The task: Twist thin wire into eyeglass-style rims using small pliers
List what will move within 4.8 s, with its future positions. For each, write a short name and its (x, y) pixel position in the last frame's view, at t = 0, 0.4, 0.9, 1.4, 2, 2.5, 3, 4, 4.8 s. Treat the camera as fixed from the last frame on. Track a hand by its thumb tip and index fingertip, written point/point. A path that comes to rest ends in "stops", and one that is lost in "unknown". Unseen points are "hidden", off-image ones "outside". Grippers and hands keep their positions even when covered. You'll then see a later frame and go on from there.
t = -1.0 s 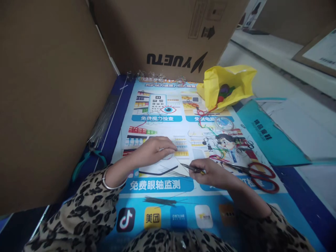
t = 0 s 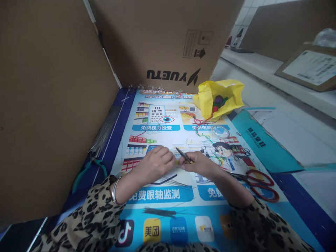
small yellow-handled pliers: (184, 156) (177, 147) (181, 144) (183, 142) (182, 136) (181, 136) (177, 138) (173, 145) (174, 145)
thin wire eyeglass-style rim piece: (176, 161) (170, 153) (169, 151) (169, 147) (169, 142) (169, 141) (168, 144) (163, 145) (164, 143)
left hand: (173, 162)/(172, 162) (164, 156)/(164, 155) (165, 151)/(166, 152) (169, 145)/(167, 145) (169, 138)/(167, 139) (168, 140)/(168, 137) (166, 139)/(167, 143) (160, 136)/(159, 140) (160, 135)/(162, 140)
right hand: (182, 167)/(181, 167) (176, 157)/(174, 157) (174, 153)/(175, 151) (173, 148)/(175, 147) (171, 140)/(174, 139) (172, 142)/(174, 141) (170, 144)/(171, 144) (177, 143)/(174, 140) (178, 144)/(174, 141)

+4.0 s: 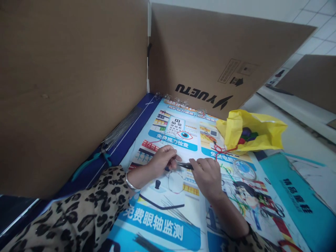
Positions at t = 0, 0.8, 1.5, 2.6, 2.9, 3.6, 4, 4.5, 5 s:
small yellow-handled pliers: (187, 166) (189, 166) (191, 170) (185, 170) (185, 170) (186, 169) (185, 171) (188, 175) (194, 168)
left hand: (178, 151)/(175, 155) (179, 150)/(179, 156) (182, 156)/(185, 163) (181, 156)/(177, 161) (182, 157)/(177, 161) (181, 154)/(179, 161) (183, 159)/(182, 165) (187, 168)/(188, 174) (181, 157)/(181, 162)
right hand: (193, 165)/(190, 161) (193, 167)/(189, 161) (188, 172)/(186, 172) (191, 168)/(189, 163) (191, 168)/(189, 163) (191, 168)/(189, 163) (189, 171)/(188, 170) (186, 176)/(188, 179) (192, 169)/(192, 171)

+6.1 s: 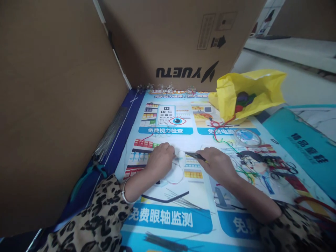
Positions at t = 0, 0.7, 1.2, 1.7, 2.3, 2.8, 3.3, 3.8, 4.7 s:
small yellow-handled pliers: (197, 156) (194, 160) (195, 162) (195, 160) (195, 162) (198, 158) (198, 158) (197, 159) (192, 162)
thin wire eyeglass-style rim piece: (178, 153) (177, 157) (176, 158) (176, 156) (176, 157) (179, 156) (180, 159) (180, 159) (182, 161)
left hand: (173, 155)/(172, 156) (172, 153)/(170, 155) (170, 152)/(169, 155) (169, 152)/(169, 153) (170, 151)/(170, 152) (175, 154)/(175, 152) (179, 160)/(178, 162) (177, 159)/(177, 164) (180, 161)/(178, 167)

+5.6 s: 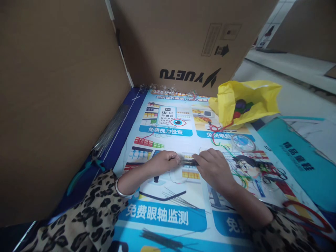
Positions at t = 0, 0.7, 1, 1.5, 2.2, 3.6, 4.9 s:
small yellow-handled pliers: (191, 162) (190, 163) (191, 163) (191, 162) (191, 161) (192, 161) (201, 156)
left hand: (181, 161)/(177, 167) (181, 162)/(176, 168) (181, 162)/(176, 167) (178, 162)/(176, 166) (179, 163)/(178, 166) (181, 161)/(179, 165) (175, 153)/(174, 157)

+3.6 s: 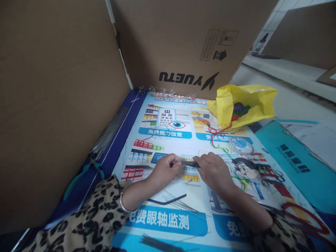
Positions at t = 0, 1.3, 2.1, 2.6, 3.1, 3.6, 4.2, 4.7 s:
small yellow-handled pliers: (192, 164) (201, 159) (197, 165) (196, 165) (198, 164) (198, 164) (201, 159) (199, 157)
left hand: (181, 164)/(179, 167) (175, 156)/(174, 159) (176, 157)/(175, 158) (176, 156)/(175, 158) (178, 158)/(175, 161) (182, 162)/(179, 167) (183, 164)/(180, 169) (181, 166)/(179, 170)
right hand: (199, 164)/(194, 160) (195, 160)/(196, 163) (189, 167)/(191, 167) (189, 167)/(191, 167) (191, 166)/(193, 167) (191, 165)/(191, 167) (194, 166)/(194, 167) (193, 165)/(195, 165)

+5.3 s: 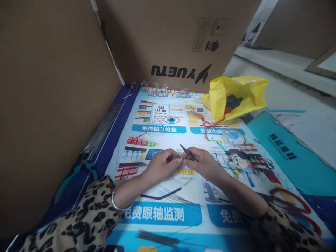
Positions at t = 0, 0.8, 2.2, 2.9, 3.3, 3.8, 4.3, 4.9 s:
small yellow-handled pliers: (188, 153) (187, 162) (189, 164) (187, 166) (189, 165) (189, 164) (190, 162) (189, 165)
thin wire eyeglass-style rim piece: (182, 158) (175, 156) (174, 158) (174, 160) (175, 160) (177, 162) stops
left hand: (180, 160)/(180, 162) (173, 155)/(173, 162) (171, 152)/(173, 158) (173, 155)/(174, 160) (174, 155)/(175, 159) (180, 162)/(177, 166) (178, 161)/(177, 163) (177, 163)/(176, 166)
right hand: (183, 161)/(184, 160) (182, 167)/(187, 172) (185, 167)/(191, 170) (184, 169)/(191, 173) (184, 169)/(195, 174) (185, 168)/(195, 174) (186, 165)/(196, 172) (188, 168)/(189, 167)

